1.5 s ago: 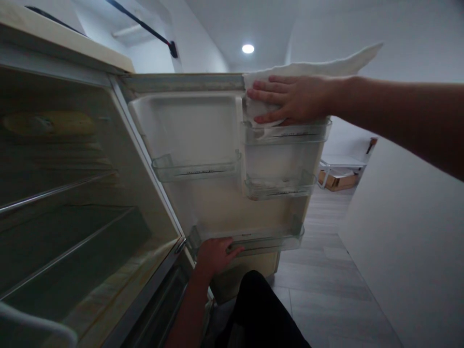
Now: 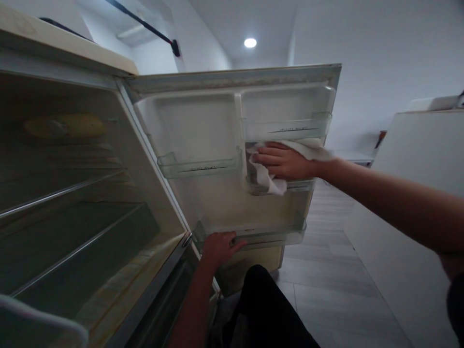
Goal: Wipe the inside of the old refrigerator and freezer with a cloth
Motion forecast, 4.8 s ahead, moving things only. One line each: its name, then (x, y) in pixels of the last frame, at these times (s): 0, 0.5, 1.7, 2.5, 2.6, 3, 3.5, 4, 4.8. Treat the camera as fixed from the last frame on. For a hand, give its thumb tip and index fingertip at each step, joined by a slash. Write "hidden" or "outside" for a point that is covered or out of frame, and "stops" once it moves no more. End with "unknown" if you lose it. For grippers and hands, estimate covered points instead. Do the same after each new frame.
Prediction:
white cloth: (276, 167) (273, 169) hidden (269, 196) (265, 193) (276, 188) (269, 195) (253, 183) (287, 177)
left hand: (245, 243)/(233, 246) (246, 241)/(233, 244) (246, 241)/(234, 243) (245, 244)/(233, 245) (245, 244)/(233, 244) (245, 243)/(233, 245) (246, 242)/(234, 243) (246, 241)/(234, 243) (250, 233)/(238, 237)
right hand: (273, 172)/(259, 173) (272, 167)/(256, 162) unknown

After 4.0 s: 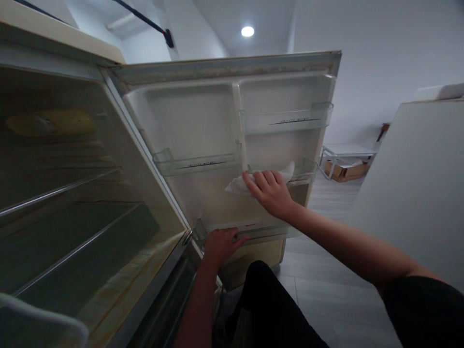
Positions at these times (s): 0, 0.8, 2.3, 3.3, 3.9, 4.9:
white cloth: (254, 179) (289, 171) (301, 165) (204, 197) (219, 184) (224, 197)
left hand: (247, 237)/(235, 240) (251, 229)/(239, 233) (251, 229)/(239, 232) (251, 232)/(239, 234) (250, 233)/(238, 236) (249, 237)/(237, 238)
right hand: (254, 187)/(243, 176) (290, 174)/(284, 162) (300, 172)/(305, 154) (205, 208)/(197, 188) (222, 192)/(217, 172) (234, 209)/(221, 199)

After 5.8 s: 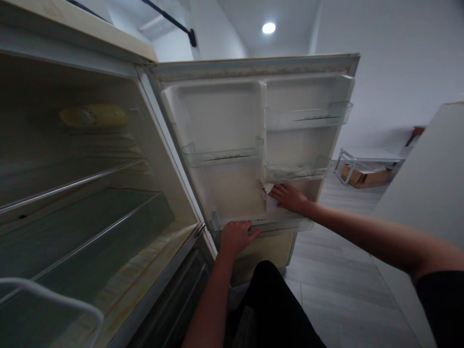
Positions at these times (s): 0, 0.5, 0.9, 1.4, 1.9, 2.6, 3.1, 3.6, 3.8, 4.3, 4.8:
white cloth: (270, 196) (216, 204) (224, 213) (276, 213) (244, 215) (236, 222) (291, 220) (255, 220) (224, 218) (225, 235) (239, 224)
white refrigerator door with clear shelves: (254, 151) (256, 150) (258, 151) (261, 149) (259, 154) (259, 151) (260, 149) (262, 149) stops
left hand: (262, 230)/(249, 232) (262, 231)/(249, 232) (261, 232)/(249, 231) (261, 234)/(248, 233) (247, 230)/(232, 217) (240, 236)/(219, 219) (240, 237)/(220, 220) (239, 235)/(221, 220) (240, 236)/(217, 220) (199, 243)/(199, 237) (219, 228)/(223, 220)
right hand: (277, 205)/(266, 194) (228, 216)/(215, 206) (245, 217)/(232, 217) (291, 213)/(281, 220) (254, 220)/(242, 213) (249, 237)/(234, 232) (298, 222)/(287, 222) (259, 224)/(257, 230) (227, 222)/(223, 223) (220, 245)/(219, 238) (219, 231)/(216, 229)

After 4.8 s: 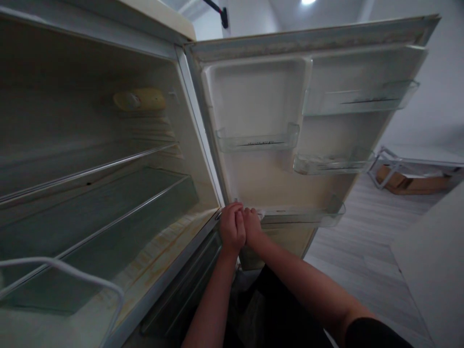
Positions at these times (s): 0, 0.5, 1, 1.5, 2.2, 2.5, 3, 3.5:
white cloth: (257, 214) (281, 210) (309, 204) (322, 202) (319, 210) (326, 219) (318, 225) (251, 236)
white refrigerator door with clear shelves: (293, 135) (288, 136) (281, 137) (281, 136) (277, 131) (282, 131) stops
left hand: (240, 215)/(244, 208) (259, 214)/(256, 214) (264, 211)/(256, 218) (263, 213)/(256, 219) (263, 213)/(256, 219) (260, 217)/(253, 221) stops
right hand: (238, 217)/(235, 215) (269, 217)/(266, 214) (315, 210)/(312, 204) (323, 206)/(319, 203) (312, 211)/(311, 207) (340, 216)/(315, 200) (322, 215)/(320, 205) (244, 225)/(241, 223)

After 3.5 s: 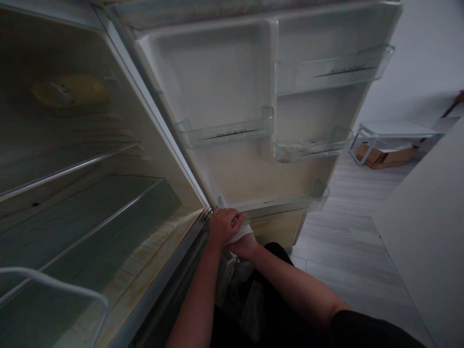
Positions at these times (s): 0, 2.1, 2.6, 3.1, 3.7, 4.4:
white cloth: (241, 233) hidden hidden hidden outside (202, 306)
white refrigerator door with clear shelves: (262, 116) (271, 147) (270, 160) (188, 169) (27, 186) outside
left hand: (244, 215)/(238, 218) (225, 222)/(229, 222) (210, 296)/(199, 271) unknown

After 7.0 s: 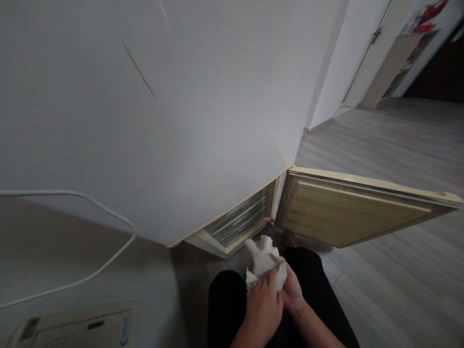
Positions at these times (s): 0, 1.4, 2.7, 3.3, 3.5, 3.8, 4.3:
white cloth: (265, 263) (261, 233) (267, 228) (298, 213) (298, 212) (300, 212) (240, 231)
white freezer drawer: (236, 215) (236, 215) (237, 211) (249, 228) (254, 230) (255, 229) (260, 226)
left hand: (278, 294)/(281, 271) (232, 217)/(236, 209) (241, 216)/(240, 214) (257, 249)/(260, 252) (261, 251)/(265, 253) (273, 247)/(277, 247) (290, 293)/(286, 280)
right hand: (279, 256)/(266, 260) (268, 222)/(256, 221) (278, 219)/(268, 215) (305, 213)/(298, 210) (306, 213)/(300, 211) (313, 212)/(305, 207) (240, 237)/(232, 232)

